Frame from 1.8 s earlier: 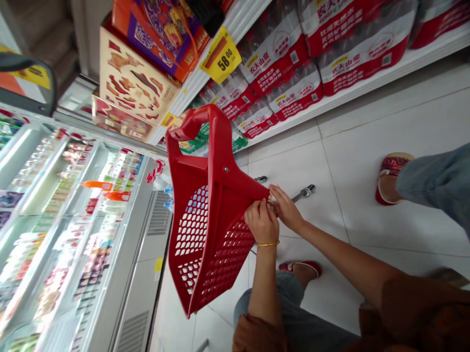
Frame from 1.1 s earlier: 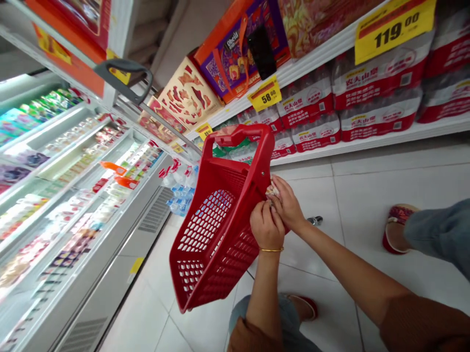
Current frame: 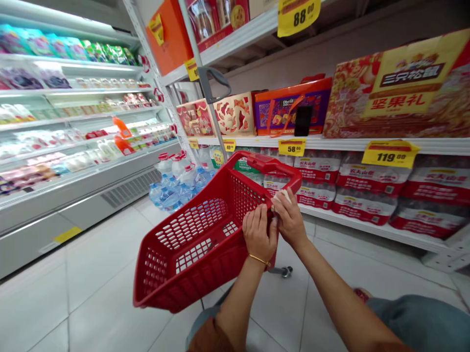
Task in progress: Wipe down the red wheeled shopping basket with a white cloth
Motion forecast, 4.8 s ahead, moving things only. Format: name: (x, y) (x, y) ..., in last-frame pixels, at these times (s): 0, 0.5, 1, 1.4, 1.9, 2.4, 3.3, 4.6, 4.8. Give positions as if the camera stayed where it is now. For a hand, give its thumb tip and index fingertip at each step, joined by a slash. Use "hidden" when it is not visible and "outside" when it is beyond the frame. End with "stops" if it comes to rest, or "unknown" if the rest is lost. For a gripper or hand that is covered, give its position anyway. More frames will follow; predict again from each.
red wheeled shopping basket: (213, 233) (221, 232) (229, 234) (232, 240) (234, 249) (228, 252) (229, 252) (238, 249) (238, 250)
white cloth: (281, 198) (288, 209) (293, 214) (298, 221) (300, 235) (296, 233) (297, 228) (312, 256) (311, 252)
left hand: (273, 221)/(266, 205) (283, 240)/(274, 215) (286, 242)/(280, 212) (297, 251)/(286, 222) (298, 268)/(289, 237) (292, 265)/(284, 242) (283, 255)/(283, 242) (285, 263)/(276, 252) (286, 265)/(279, 252)
right hand: (276, 212)/(270, 201) (290, 222)/(277, 211) (293, 226)/(281, 213) (299, 233)/(287, 219) (300, 250)/(289, 233) (293, 255)/(284, 240) (293, 254)/(282, 241) (310, 260)/(305, 239) (307, 271)/(303, 242)

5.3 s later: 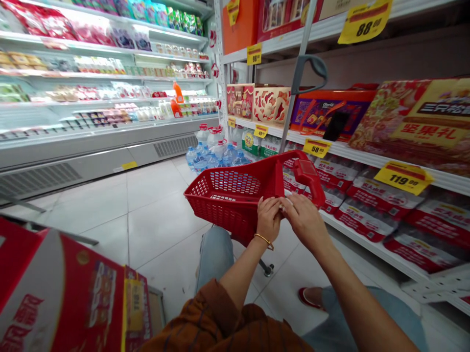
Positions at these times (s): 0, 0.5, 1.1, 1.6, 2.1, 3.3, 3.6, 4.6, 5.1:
red wheeled shopping basket: (248, 194) (247, 193) (245, 193) (245, 192) (242, 192) (239, 192) stops
white cloth: (285, 202) (294, 206) (291, 209) (298, 209) (297, 216) (300, 206) (288, 217) (300, 210) (284, 218)
left hand: (280, 209)/(285, 202) (283, 207)/(287, 202) (282, 208)/(285, 202) (280, 208)/(282, 202) (267, 207)/(269, 205) (279, 211)/(280, 209) (277, 213)/(279, 208) (275, 211)/(281, 209) (274, 210)/(280, 210)
right hand: (287, 210)/(283, 199) (297, 211)/(292, 202) (294, 212)/(289, 201) (298, 211)/(292, 201) (294, 218)/(291, 206) (299, 203)/(293, 196) (287, 215)/(282, 205) (299, 207)/(293, 199) (283, 219)/(276, 210)

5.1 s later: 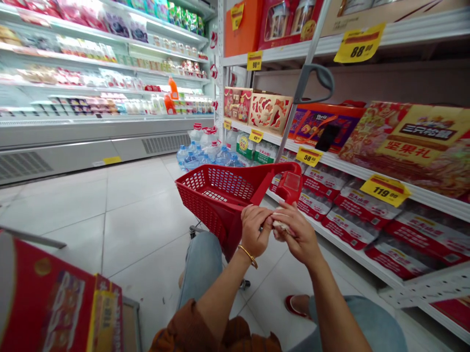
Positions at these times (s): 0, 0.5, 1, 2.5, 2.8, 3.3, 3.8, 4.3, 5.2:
red wheeled shopping basket: (232, 196) (232, 194) (235, 195) (250, 196) (250, 195) (246, 190) stops
white cloth: (280, 226) (293, 210) (284, 218) (282, 215) (295, 206) (256, 205) (267, 209) (269, 206) (274, 204)
left hand: (271, 217)/(276, 218) (264, 216)/(272, 218) (251, 220)/(257, 224) (267, 230)/(268, 217) (265, 229)/(265, 217) (254, 224)/(255, 210) (249, 221)/(250, 209) (249, 220)/(250, 208) (242, 220)/(244, 208)
right hand: (279, 227)/(272, 218) (290, 209)/(282, 204) (282, 215)/(275, 209) (281, 211)/(276, 205) (292, 201)/(289, 196) (257, 212)/(252, 206) (264, 201)/(262, 198) (267, 196)/(265, 191) (271, 191)/(268, 191)

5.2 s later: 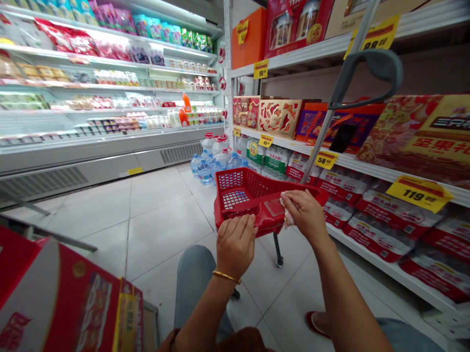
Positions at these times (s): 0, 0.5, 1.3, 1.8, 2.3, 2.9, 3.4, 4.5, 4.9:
red wheeled shopping basket: (254, 199) (253, 195) (254, 199) (251, 200) (247, 200) (248, 201) (248, 192) (252, 194) (251, 198)
white cloth: (286, 211) (254, 208) (288, 207) (280, 210) (275, 212) (274, 214) (244, 196) (259, 200) (275, 209)
left hand: (254, 228)/(256, 216) (250, 229)/(253, 217) (244, 225)/(248, 214) (232, 222)/(237, 212) (236, 201)/(237, 199) (235, 194)/(236, 199) (238, 198)/(240, 199) (252, 204)/(252, 204) (250, 204)/(251, 204)
right hand: (283, 198)/(279, 198) (256, 215)/(252, 211) (289, 201)/(284, 199) (282, 201)/(278, 197) (276, 203)/(273, 199) (274, 203)/(272, 200) (244, 198)/(240, 198) (257, 203)/(254, 201) (277, 197)/(273, 197)

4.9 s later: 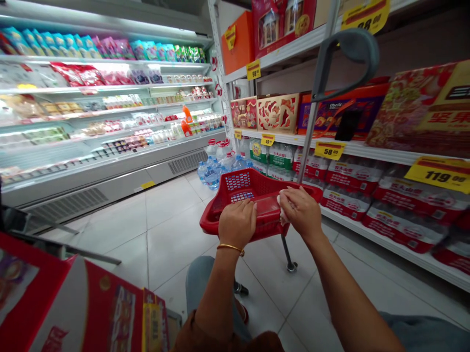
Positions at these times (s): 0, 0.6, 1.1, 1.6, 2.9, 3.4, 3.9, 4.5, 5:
red wheeled shopping basket: (256, 200) (249, 202) (244, 200) (238, 206) (245, 205) stops
white cloth: (281, 208) (278, 211) (272, 207) (284, 216) (292, 220) (268, 215) (290, 227) (263, 216) (280, 226)
left hand: (255, 206)/(256, 206) (241, 206)/(244, 205) (264, 206)/(264, 199) (268, 210)/(267, 201) (259, 213)/(263, 204) (258, 214)/(261, 205) stops
right hand: (282, 196)/(278, 196) (279, 199)/(277, 201) (272, 203)/(271, 202) (285, 206)/(285, 204) (289, 204)/(288, 207) (266, 220)/(266, 212) (286, 222)/(282, 212) (267, 217)/(265, 210) (280, 213)/(279, 211)

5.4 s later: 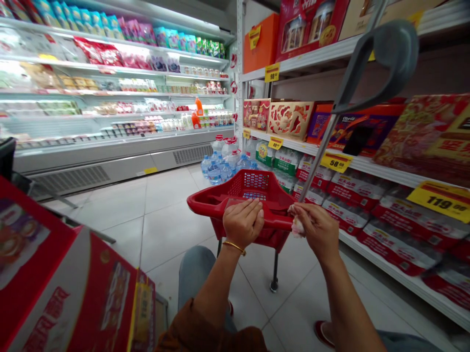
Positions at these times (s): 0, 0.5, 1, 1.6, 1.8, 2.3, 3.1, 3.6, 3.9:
white cloth: (297, 223) (268, 214) (289, 228) (285, 233) (279, 236) (272, 235) (290, 226) (278, 204) (271, 215)
left hand: (261, 211)/(267, 204) (260, 212)/(265, 205) (260, 212)/(265, 205) (245, 211)/(253, 205) (240, 211)/(249, 206) (260, 221)/(266, 211) (267, 230)/(272, 222) (277, 235)/(277, 223) (275, 236)/(274, 226)
right hand: (297, 210)/(293, 207) (267, 216)/(267, 212) (290, 213)/(286, 213) (286, 219)/(281, 217) (281, 222)/(276, 220) (275, 223)/(272, 217) (292, 221)/(287, 217) (281, 217)/(277, 212) (279, 227)/(272, 222)

